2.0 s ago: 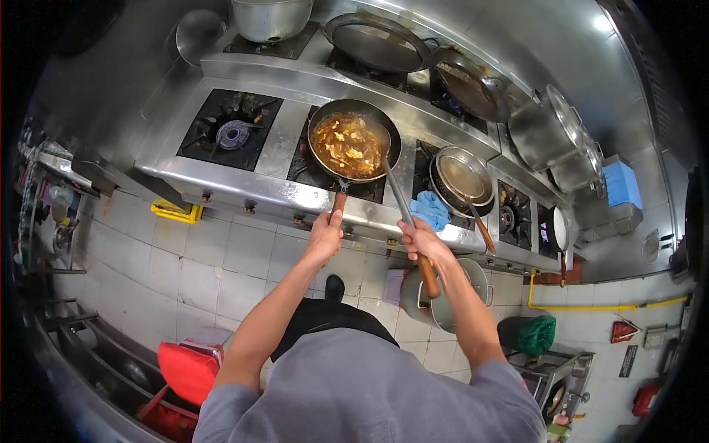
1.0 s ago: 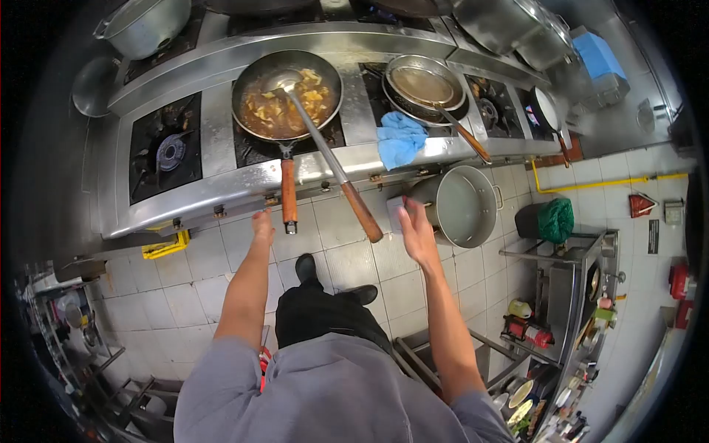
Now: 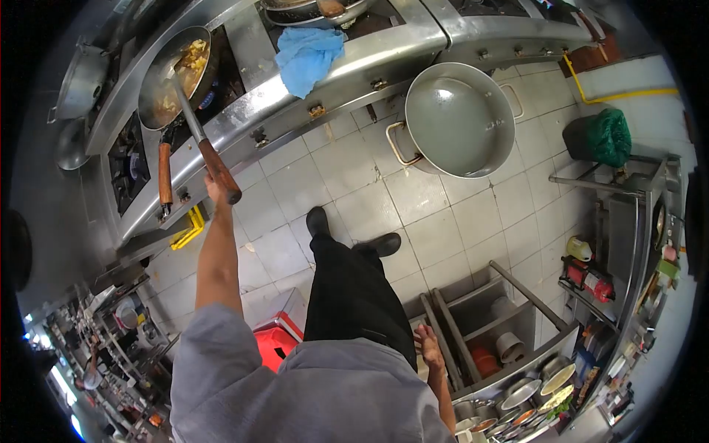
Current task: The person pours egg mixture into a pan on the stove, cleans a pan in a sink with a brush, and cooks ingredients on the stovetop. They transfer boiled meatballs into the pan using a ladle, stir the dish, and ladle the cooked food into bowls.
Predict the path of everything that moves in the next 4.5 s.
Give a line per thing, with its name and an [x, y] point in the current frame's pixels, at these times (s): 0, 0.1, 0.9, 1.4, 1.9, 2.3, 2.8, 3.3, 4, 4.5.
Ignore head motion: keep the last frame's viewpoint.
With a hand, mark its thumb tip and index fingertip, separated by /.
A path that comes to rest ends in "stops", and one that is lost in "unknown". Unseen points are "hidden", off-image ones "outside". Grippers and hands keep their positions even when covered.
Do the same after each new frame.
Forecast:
steel ladle with light-brown wooden handle: hidden hidden [587, 20] [587, 20] [587, 20] [587, 20] [583, 12] [609, 20] [600, 21] [601, 23]
brass stove knob: hidden hidden [569, 52] [569, 52] [569, 52] [569, 52] hidden hidden [536, 51] [537, 52]
left hand: [221, 164]/[209, 165] [228, 166]/[211, 166] [422, 244]/[406, 252] [558, 172]/[550, 171] [556, 109]/[554, 112] [540, 66]/[538, 70] [518, 64]/[519, 64] [535, 54]/[535, 53] stops
right hand: [422, 322]/[419, 323] [413, 325]/[411, 324] [454, 313]/[439, 313] [540, 261]/[520, 273] [595, 204]/[586, 207] [611, 135]/[610, 132] [595, 51]/[597, 45] [606, 42]/[607, 47] [606, 35]/[608, 39] [605, 35]/[607, 38]

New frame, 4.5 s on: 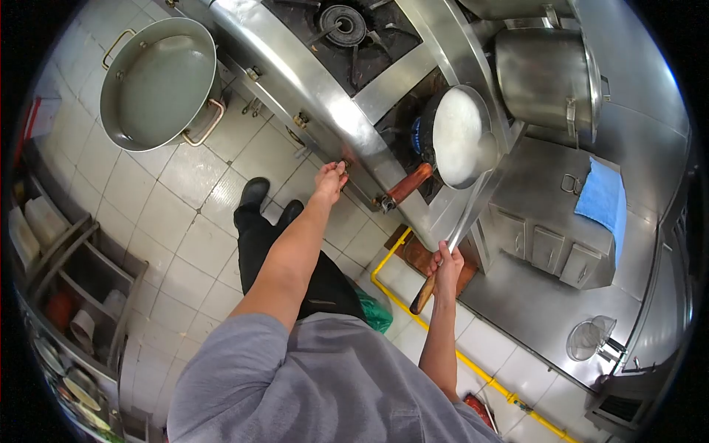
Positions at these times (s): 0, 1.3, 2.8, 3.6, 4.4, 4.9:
steel ladle with light-brown wooden handle: [459, 227] [458, 232] [494, 236] [481, 232] [478, 225] [470, 211]
brass stove knob: [345, 164] [339, 166] [376, 187] hidden hidden hidden
left hand: [343, 160]/[338, 162] [341, 159]/[335, 159] [324, 202]/[314, 213] [226, 279]/[218, 279] [157, 237]/[151, 238] [181, 244]/[175, 245]
right hand: [443, 239]/[441, 243] [444, 240]/[441, 243] [489, 254]/[486, 259] [485, 234]/[479, 237] [483, 236]/[474, 234] [476, 212]/[461, 210]

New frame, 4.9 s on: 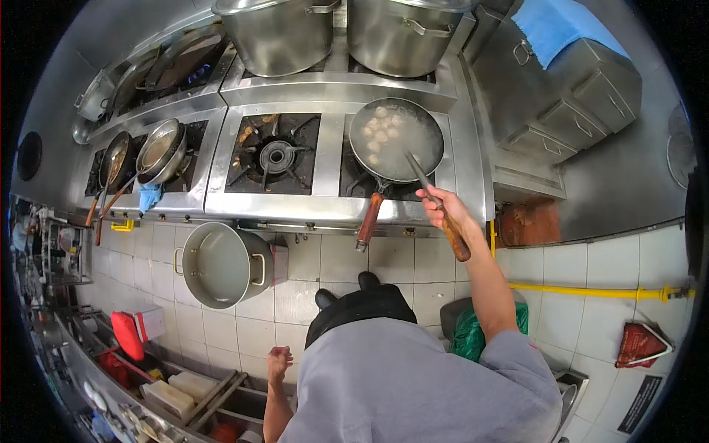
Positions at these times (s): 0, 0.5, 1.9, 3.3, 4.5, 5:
steel ladle with light-brown wooden handle: [428, 186] [416, 210] [423, 225] [413, 188] [104, 157] [235, 139]
left hand: [287, 344]/[286, 347] [299, 353]/[298, 357] [312, 351]/[311, 354] [296, 347]/[298, 351] [244, 377]/[251, 379] [233, 349]/[237, 353]
right hand: [430, 183]/[420, 193] [422, 215]/[411, 225] [431, 253]/[439, 256] [438, 213]/[424, 218] [105, 164]/[110, 168] [239, 165]/[246, 171]

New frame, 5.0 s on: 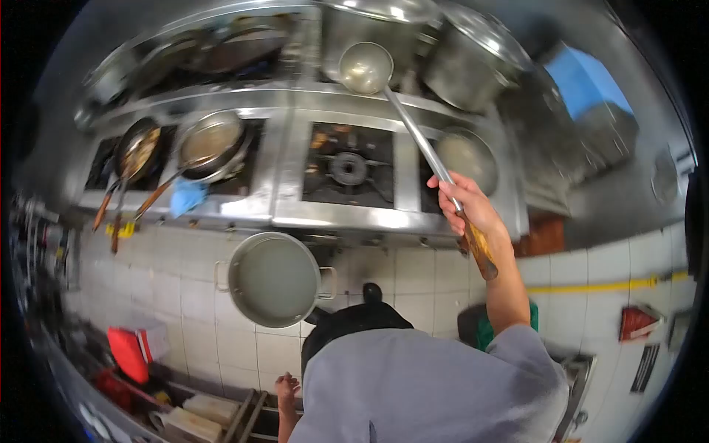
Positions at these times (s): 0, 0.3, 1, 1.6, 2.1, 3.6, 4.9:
steel ladle with light-brown wooden handle: [429, 154] [514, 210] [491, 209] [509, 220] [512, 230] [482, 240] [492, 216]
left hand: [287, 369]/[291, 373] [304, 350]/[304, 355] [335, 355]/[333, 361] [317, 342]/[315, 348] [309, 341]/[307, 347] [322, 348]/[320, 354] [319, 365]/[320, 370]
right hand: [441, 179]/[431, 185] [514, 224]/[512, 225] [500, 214]/[493, 218] [518, 226]/[510, 231] [526, 238]/[520, 244] [489, 263]/[494, 266] [506, 236]/[496, 239]

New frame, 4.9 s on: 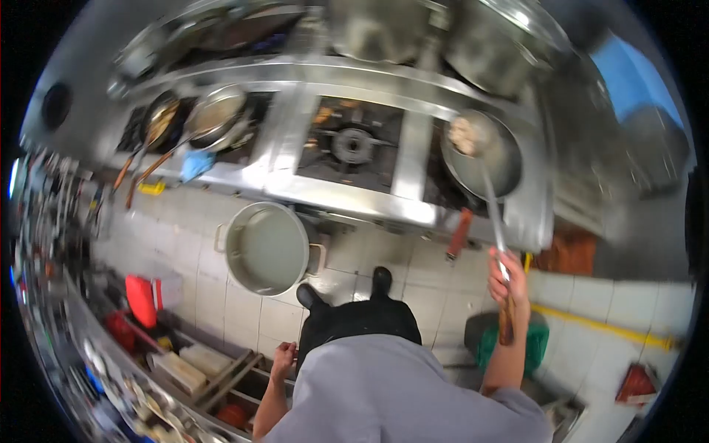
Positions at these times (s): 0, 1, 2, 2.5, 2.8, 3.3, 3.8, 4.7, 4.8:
steel ladle with reddish-brown wooden handle: [141, 163] [141, 163] [141, 163] [141, 163] [141, 163] [141, 163] [146, 148] [144, 140] [140, 139]
steel ladle with light-brown wooden handle: [494, 221] [152, 126] [453, 202] [443, 202] stops
left hand: [294, 340]/[294, 344] [263, 391]/[269, 393] [263, 358]/[264, 365] [241, 365]/[244, 370] [212, 366]/[215, 369] [172, 315]/[175, 318] [134, 229]/[140, 234] [127, 170]/[130, 169] [128, 169]/[130, 169]
right hand: [504, 250]/[492, 250] [153, 136]/[159, 139] [439, 208]/[456, 201] [362, 201]/[389, 184] [154, 251]/[152, 234] [133, 188]/[145, 172] [146, 163]/[153, 159] [142, 152]/[149, 154] [138, 153]/[144, 154]

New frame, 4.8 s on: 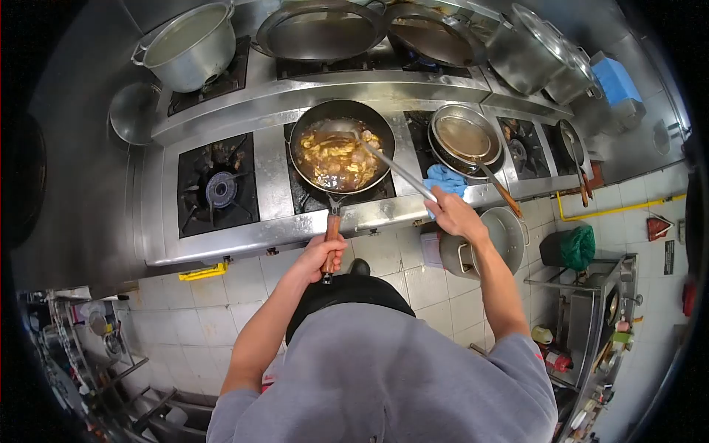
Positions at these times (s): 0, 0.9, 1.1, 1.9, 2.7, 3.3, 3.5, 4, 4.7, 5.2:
black wok with wooden handle and brown egg sauce: [341, 147] [345, 148] [348, 151] [439, 262] [540, 336] [578, 344] [585, 348] [592, 358] [592, 391] [588, 403]
steel ladle with reddish-brown wooden handle: [408, 177] [392, 187] [373, 188] [436, 350] [524, 402] [565, 369] [571, 374] [594, 378] [589, 406] [583, 425]
left hand: [345, 240]/[341, 238] [322, 237]/[310, 234] [309, 238]/[300, 229] [358, 340]/[354, 329] [503, 368]/[505, 361] [566, 347]/[568, 340] [578, 348]/[580, 343] [592, 352]/[594, 348] [600, 376]/[602, 373] [595, 394]/[596, 391]
right hand: [428, 198]/[435, 197] [399, 214]/[408, 220] [389, 213]/[401, 215] [428, 369]/[420, 376] [510, 409]/[501, 411] [550, 378]/[543, 382] [558, 382]/[553, 385] [587, 387]/[583, 391] [584, 410]/[580, 413] [577, 429]/[574, 432]

